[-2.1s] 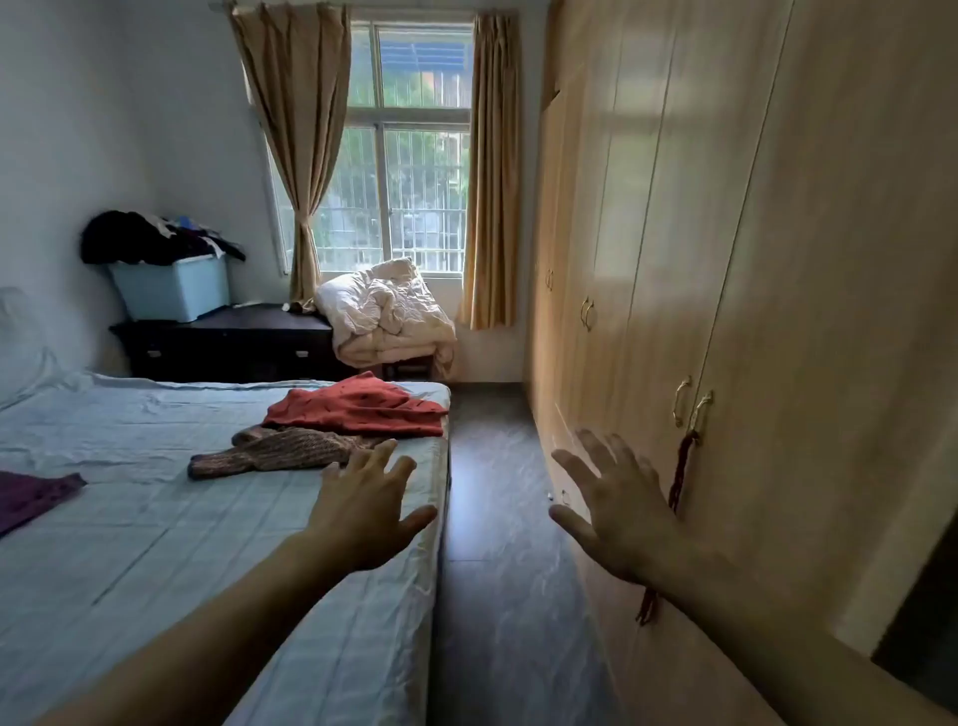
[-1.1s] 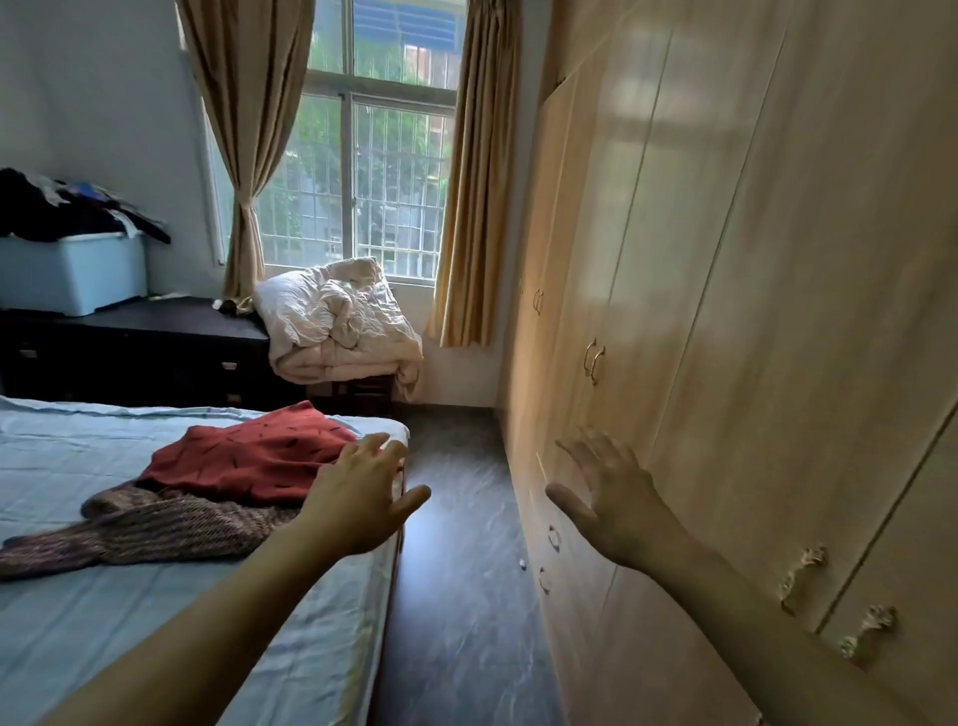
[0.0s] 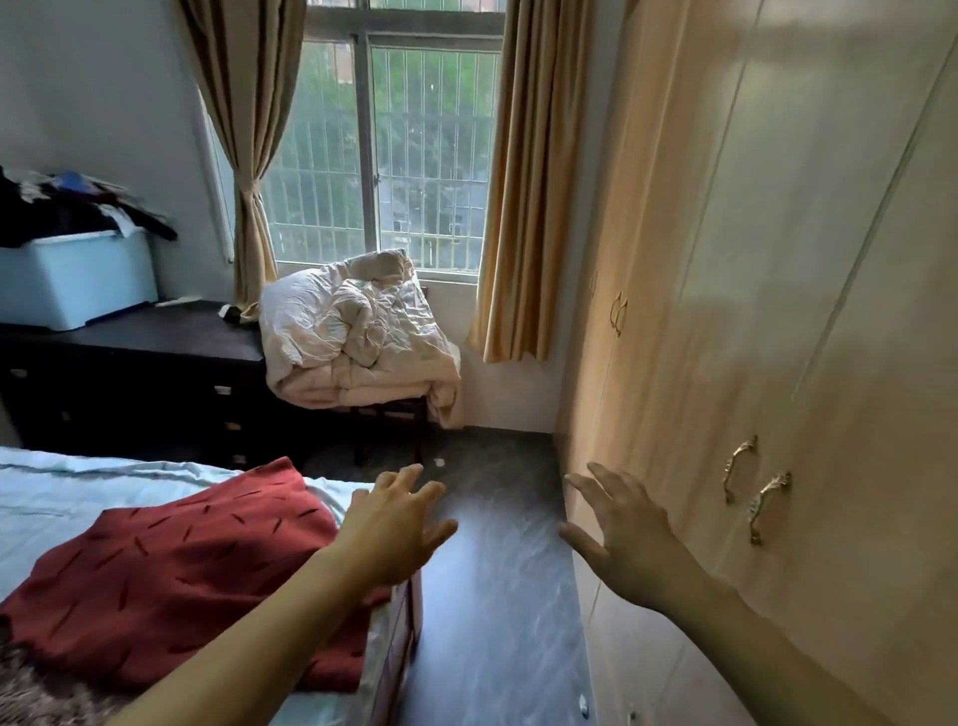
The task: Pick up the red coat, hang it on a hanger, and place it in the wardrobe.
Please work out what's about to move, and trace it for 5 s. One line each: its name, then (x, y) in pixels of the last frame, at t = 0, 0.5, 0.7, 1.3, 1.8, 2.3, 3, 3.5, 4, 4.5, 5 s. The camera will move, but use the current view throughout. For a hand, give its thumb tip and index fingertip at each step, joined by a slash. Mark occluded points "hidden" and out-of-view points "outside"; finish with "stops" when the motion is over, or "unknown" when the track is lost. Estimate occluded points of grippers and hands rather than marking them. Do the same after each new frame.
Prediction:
left hand: (457, 520)/(445, 481) (428, 414)/(420, 394) (412, 403)/(402, 388) (405, 359)/(387, 350) (359, 333)/(340, 326) (323, 340)/(304, 340) (291, 326)/(271, 331) (208, 334)/(177, 349) (147, 383)/(117, 394) (126, 412)/(97, 428) (94, 491)/(66, 518)
right hand: (551, 516)/(565, 468) (490, 383)/(496, 361) (466, 377)/(468, 356) (437, 341)/(430, 328) (385, 322)/(374, 311) (340, 317)/(326, 310) (295, 309)/(278, 305) (202, 321)/(176, 319) (135, 350)/(96, 373) (96, 397)/(63, 410) (51, 464)/(21, 493)

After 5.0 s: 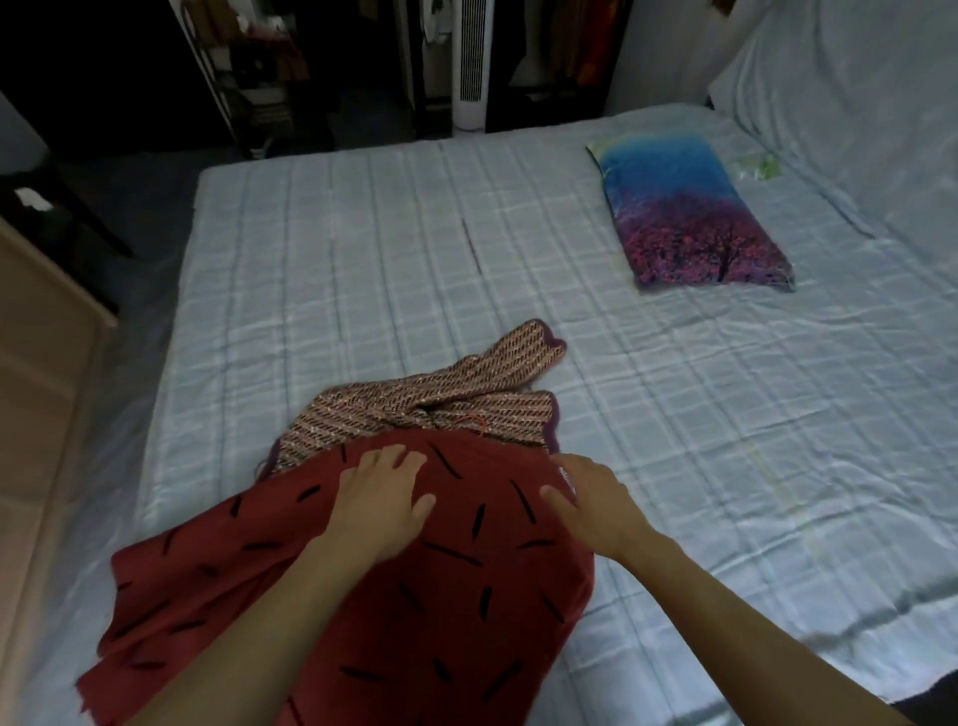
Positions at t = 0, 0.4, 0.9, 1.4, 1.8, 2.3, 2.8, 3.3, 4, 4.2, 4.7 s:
red coat with black dashes on an orange hanger: (404, 591) (404, 591) (426, 542) (435, 540) (431, 509) (331, 647) hidden hidden hidden hidden hidden
left hand: (434, 493)/(425, 452) (456, 456)/(451, 426) (437, 471)/(432, 443) (421, 472)/(426, 463) (398, 413)/(405, 411) (254, 280)/(270, 257) unknown
right hand: (543, 488)/(550, 459) (537, 475)/(544, 460) (510, 514)/(521, 503) (521, 488)/(527, 486) (517, 442)/(527, 442) (558, 303)/(576, 303) (852, 373)/outside unknown

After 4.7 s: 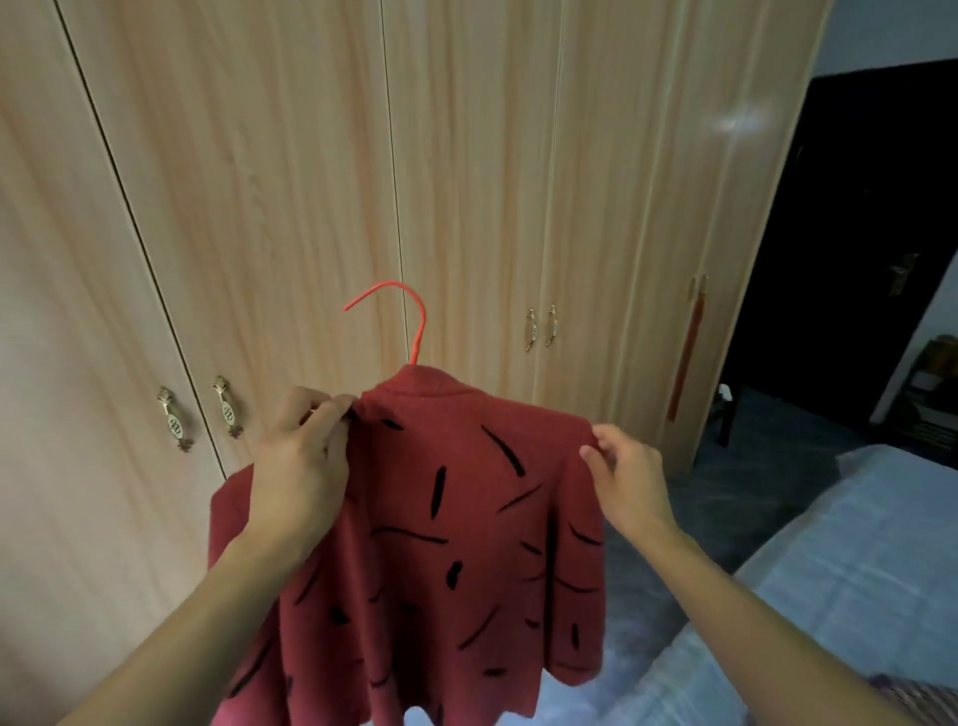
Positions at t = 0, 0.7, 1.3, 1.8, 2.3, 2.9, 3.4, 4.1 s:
red coat with black dashes on an orange hanger: (427, 546) (397, 491) (230, 445) (203, 448) (217, 421) (231, 423) (218, 465) (200, 450)
left hand: (334, 417)/(347, 399) (300, 393)/(314, 380) (158, 361)/(176, 348) (136, 371)/(156, 359) (97, 366)/(117, 363) (167, 348)/(173, 349) (134, 391)/(138, 398) (96, 381)/(104, 389)
right hand: (584, 446)/(581, 433) (487, 398)/(487, 385) (323, 347)/(325, 362) (256, 356)/(263, 362) (290, 319)/(284, 319) (275, 337)/(272, 342) (286, 392)/(278, 374) (306, 368)/(285, 368)

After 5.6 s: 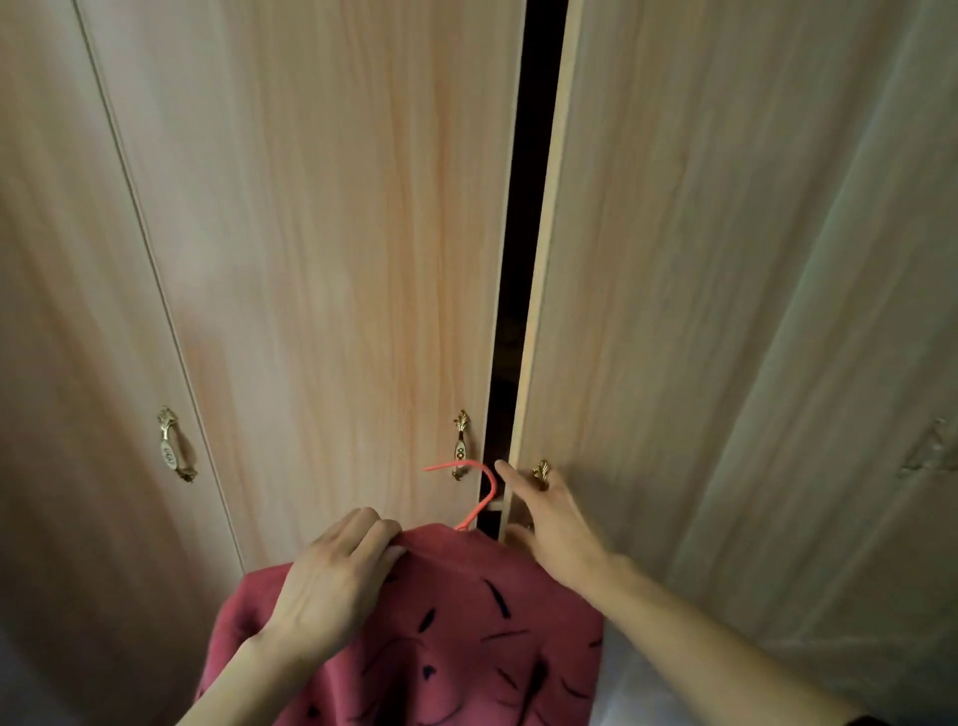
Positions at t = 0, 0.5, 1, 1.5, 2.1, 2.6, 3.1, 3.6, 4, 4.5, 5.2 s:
red coat with black dashes on an orange hanger: (427, 636) outside outside outside outside outside (551, 604) (593, 515) (597, 509) (565, 570) outside
right wooden wardrobe door: (666, 299) (751, 343) outside outside outside stops
left wooden wardrobe door: (329, 292) (329, 292) (329, 292) (329, 292) (329, 292) (329, 292) (329, 292) (342, 234) (357, 237) (369, 248) outside
left hand: (400, 535)/(395, 537) (512, 620)/(505, 611) outside/(731, 712) outside outside (598, 586)/(581, 564) (520, 466)/(533, 441) (513, 404)/(521, 354) (507, 416)/(515, 374) (491, 465)/(485, 463) outside/(232, 675)
right hand: (510, 526)/(498, 462) (607, 619)/(587, 565) outside/(885, 702) outside outside (710, 590)/(728, 592) (643, 491)/(649, 490) (657, 428)/(657, 431) (642, 427)/(642, 430) (594, 458)/(594, 453) (421, 616)/(431, 618)

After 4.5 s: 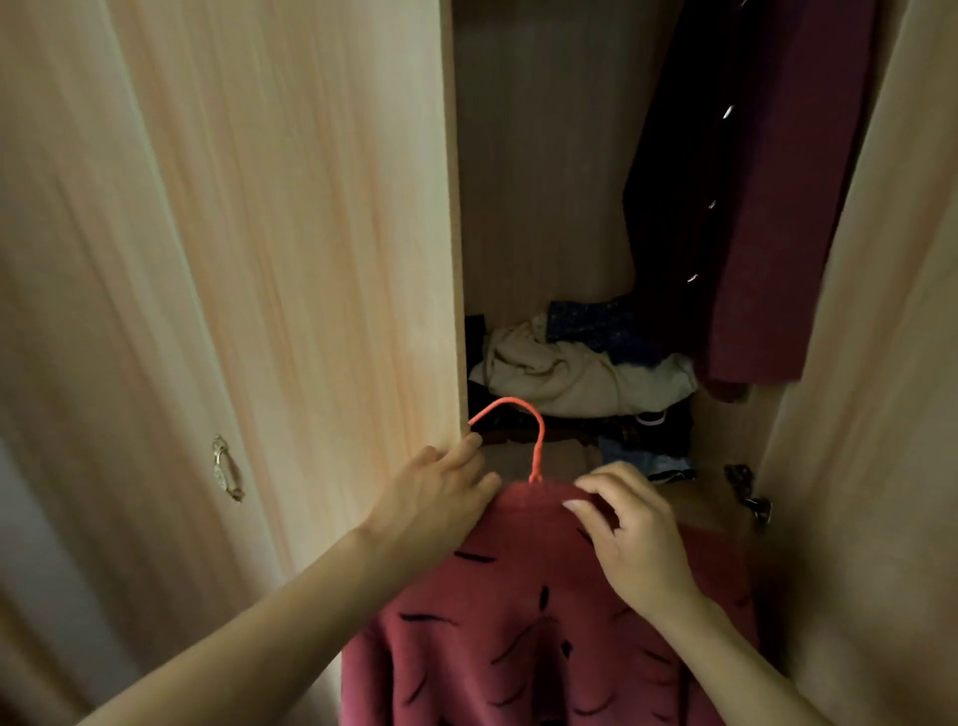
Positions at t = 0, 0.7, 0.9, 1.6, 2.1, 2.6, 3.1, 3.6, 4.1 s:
red coat with black dashes on an orange hanger: (531, 614) outside outside outside outside outside outside outside outside
left wooden wardrobe door: (329, 299) (32, 389) outside outside hidden hidden hidden hidden hidden
left hand: (463, 499)/(467, 496) outside/(188, 679) outside outside outside outside (302, 689)/(260, 667) outside/(127, 686) outside/(56, 646)
right hand: (568, 496)/(575, 491) (357, 645)/(364, 648) (237, 680)/(241, 683) (119, 662)/(121, 659) (166, 651)/(173, 654) (285, 610)/(294, 612) (280, 723)/(201, 713) (252, 635)/(209, 607) (234, 605)/(229, 573)

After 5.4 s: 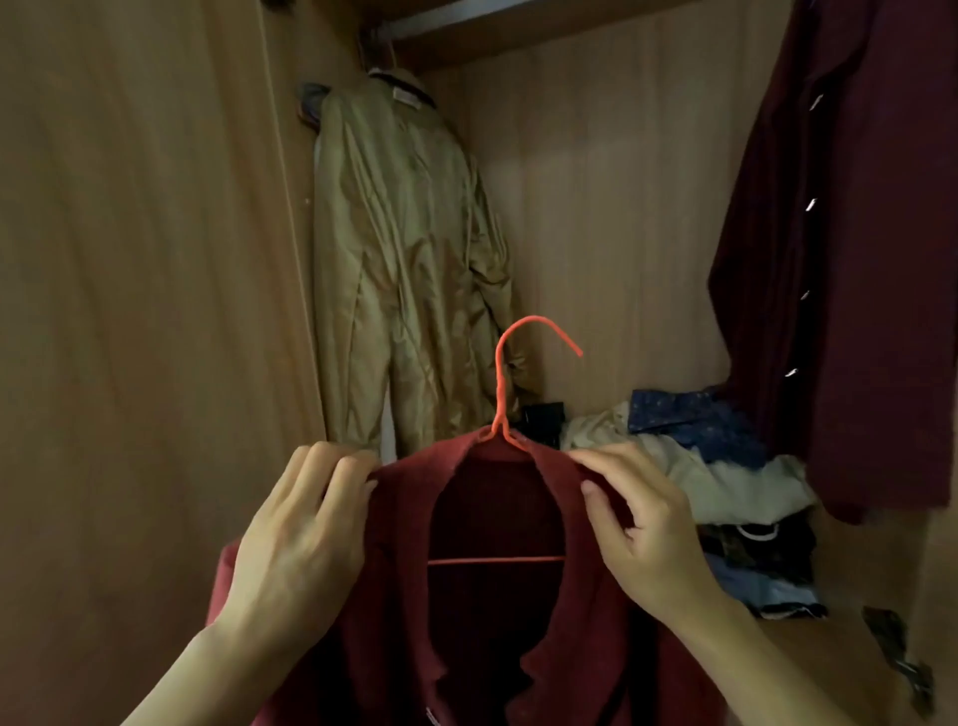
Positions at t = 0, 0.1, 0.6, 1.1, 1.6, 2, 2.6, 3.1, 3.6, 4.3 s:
red coat with black dashes on an orange hanger: (479, 606) (490, 581) (482, 462) (459, 341) (467, 256) (456, 227) (424, 170) (412, 190) (414, 214) (414, 214)
left hand: (358, 475)/(368, 478) (382, 456)/(389, 455) (394, 364)/(395, 364) (383, 246)/(385, 244) (397, 170)/(397, 159) (395, 144)/(397, 132) (376, 63)/(381, 54) (387, 95)/(381, 87) (388, 164)/(388, 131) (409, 272)/(400, 239)
right hand: (589, 476)/(570, 450) (595, 462)/(583, 443) (571, 367)/(564, 361) (544, 243)/(539, 240) (523, 172)/(522, 170) (500, 144)/(498, 142) (464, 80)/(461, 74) (446, 112)/(443, 106) (445, 179)/(451, 150) (457, 244)/(466, 213)

